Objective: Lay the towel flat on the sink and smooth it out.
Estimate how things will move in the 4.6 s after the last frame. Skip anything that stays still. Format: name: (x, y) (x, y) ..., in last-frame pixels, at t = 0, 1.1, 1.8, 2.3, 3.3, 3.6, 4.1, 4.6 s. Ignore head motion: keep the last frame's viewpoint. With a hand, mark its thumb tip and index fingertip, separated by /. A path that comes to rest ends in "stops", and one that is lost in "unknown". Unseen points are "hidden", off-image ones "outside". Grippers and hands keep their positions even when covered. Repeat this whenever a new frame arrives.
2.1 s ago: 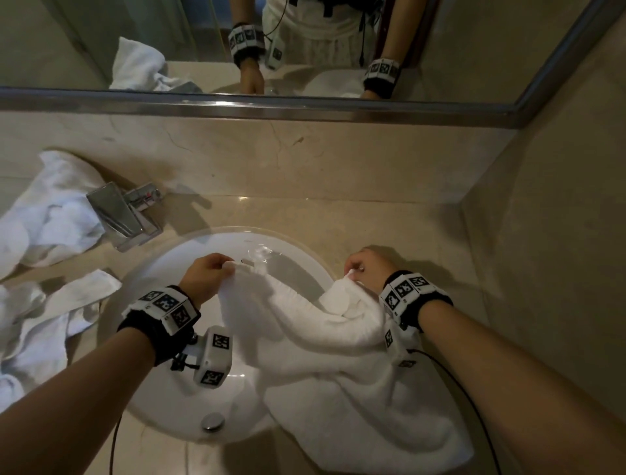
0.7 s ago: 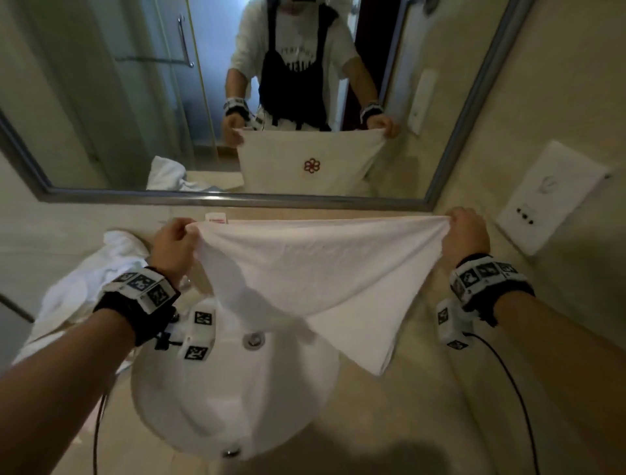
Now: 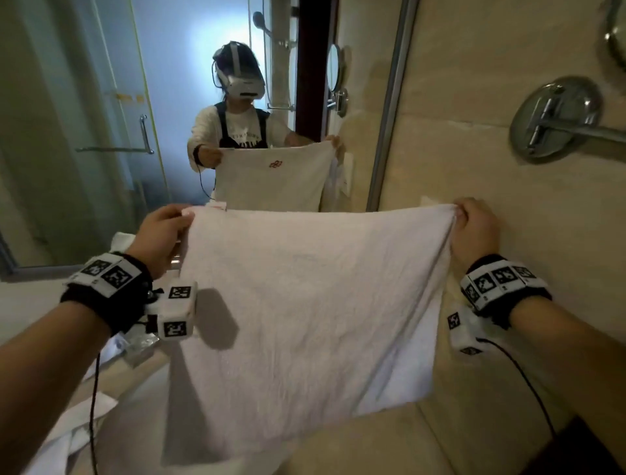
white towel with red logo: (308, 318) (332, 417) (336, 404) (340, 412) (333, 459) (337, 464) (341, 455) (340, 434)
left hand: (190, 216)/(197, 217) (225, 362)/(222, 366) outside/(239, 473) outside/(233, 473) outside (239, 438)/(230, 453) (278, 386)/(276, 377) (295, 384)/(287, 376)
right hand: (461, 210)/(453, 205) (367, 341)/(368, 329) (415, 451)/(428, 433) (440, 453)/(444, 452) (428, 447)/(432, 439) (393, 391)/(399, 391) (376, 355)/(380, 356) (375, 348)/(377, 350)

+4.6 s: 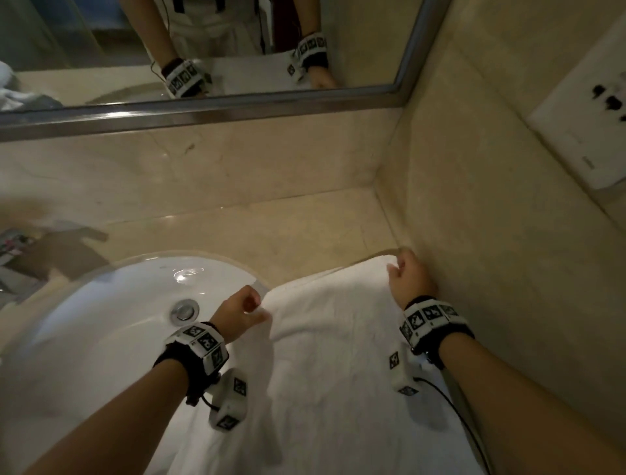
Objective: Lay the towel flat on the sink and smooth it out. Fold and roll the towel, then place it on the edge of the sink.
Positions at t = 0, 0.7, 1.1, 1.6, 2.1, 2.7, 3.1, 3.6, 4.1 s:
white towel with red logo: (333, 377) (328, 375) (325, 373) (325, 378) (321, 375) (322, 365) (337, 366) (344, 392) (333, 417)
left hand: (271, 317)/(258, 308) (264, 305)/(266, 307) (269, 290)/(257, 304) (267, 310)/(254, 306) (251, 308)/(237, 301) (223, 329)/(211, 326) (219, 466)/(190, 453) outside outside
right hand: (391, 265)/(394, 268) (393, 258)/(402, 256) (394, 262)/(401, 251) (386, 272)/(392, 270) (392, 243)/(399, 244) (403, 312)/(410, 304) (441, 408)/(437, 389) (458, 474)/(453, 456) outside/(387, 444)

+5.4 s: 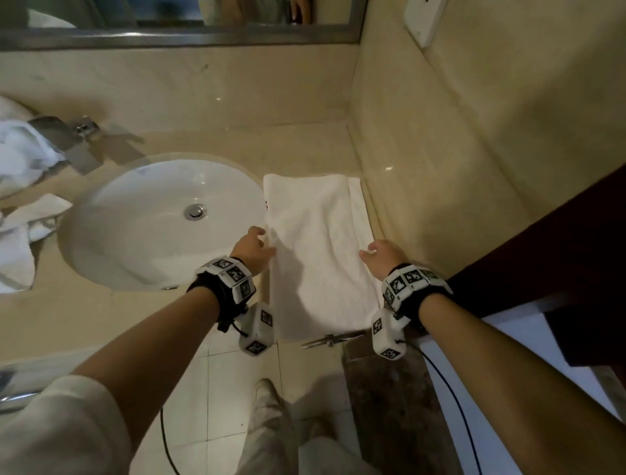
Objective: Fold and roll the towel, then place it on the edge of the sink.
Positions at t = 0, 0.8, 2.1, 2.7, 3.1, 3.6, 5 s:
white towel with red logo: (318, 255) (317, 255) (303, 241) (299, 237) (299, 233) (310, 243) (306, 246)
left hand: (275, 248)/(263, 234) (278, 207)/(275, 172) (265, 176)/(246, 161) (268, 210)/(252, 203) (273, 225)/(247, 220) (276, 271)/(249, 251) (258, 306)/(264, 299)
right hand: (363, 249)/(373, 247) (332, 203)/(342, 207) (334, 168)/(341, 168) (322, 213)/(328, 225) (336, 259)/(345, 263) (370, 283)/(381, 271) (351, 293)/(360, 299)

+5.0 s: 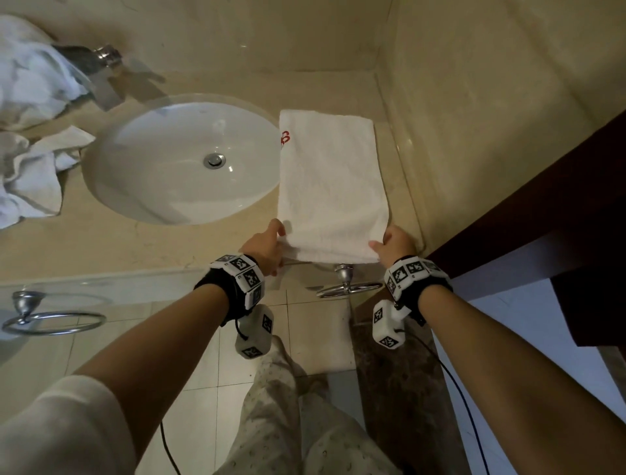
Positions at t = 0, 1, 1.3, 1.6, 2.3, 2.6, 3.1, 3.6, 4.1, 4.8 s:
white towel with red logo: (331, 186) (330, 197) (331, 198) (330, 195) (328, 191) (324, 184) (328, 183) (325, 184) (323, 175) (323, 174)
left hand: (280, 243)/(285, 238) (282, 143)/(271, 143) (297, 124)/(284, 105) (294, 118)/(299, 109) (293, 117)/(285, 103) (301, 176)/(298, 154) (307, 235)/(308, 206) (294, 255)/(301, 234) (278, 221)/(277, 212) (284, 231)/(281, 220)
right hand: (372, 239)/(383, 243) (365, 160)/(376, 166) (361, 126)/(364, 136) (363, 119)/(363, 116) (360, 136)/(366, 133) (360, 194)/(372, 192) (381, 241)/(394, 220) (360, 254)/(345, 236) (360, 217)/(359, 212) (353, 226)/(351, 215)

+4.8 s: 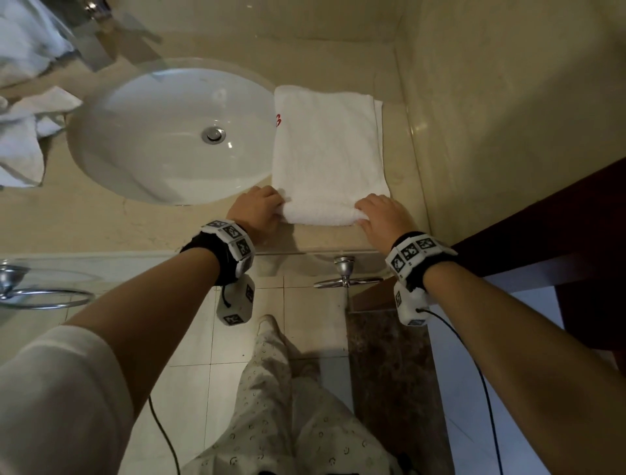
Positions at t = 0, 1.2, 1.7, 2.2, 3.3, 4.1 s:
white towel with red logo: (329, 159) (338, 186) (337, 184) (334, 196) (336, 169) (340, 148)
left hand: (282, 219)/(279, 207) (295, 199)/(295, 196) (301, 218)/(301, 186) (306, 197)/(299, 191) (310, 161)/(315, 138) (325, 144)/(329, 97)
right hand: (357, 218)/(355, 206) (359, 209)/(367, 207) (352, 192)/(369, 200) (356, 211)/(364, 202) (350, 176)/(359, 154) (354, 171)/(363, 126)

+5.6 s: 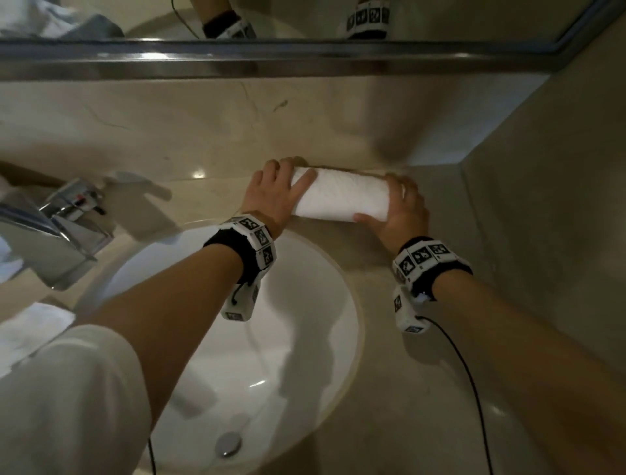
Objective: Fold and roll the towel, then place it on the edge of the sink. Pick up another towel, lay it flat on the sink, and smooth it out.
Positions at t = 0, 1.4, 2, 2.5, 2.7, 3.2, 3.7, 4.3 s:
white towel with red logo: (339, 195) (254, 193) stops
crumpled white towel with red logo: (1, 419) (1, 419) outside outside (109, 422) (441, 361) (420, 341) (411, 340)
left hand: (287, 204)/(307, 168) outside outside outside (105, 422)/(99, 306) (487, 373)/(474, 263) (394, 264)/(398, 248) (377, 289)/(390, 290)
right hand: (352, 215)/(387, 177) (29, 232)/(53, 252) outside (70, 384)/(87, 357) (194, 352)/(213, 329) (606, 325)/(594, 302) (502, 284)/(490, 269) (476, 293)/(485, 279)

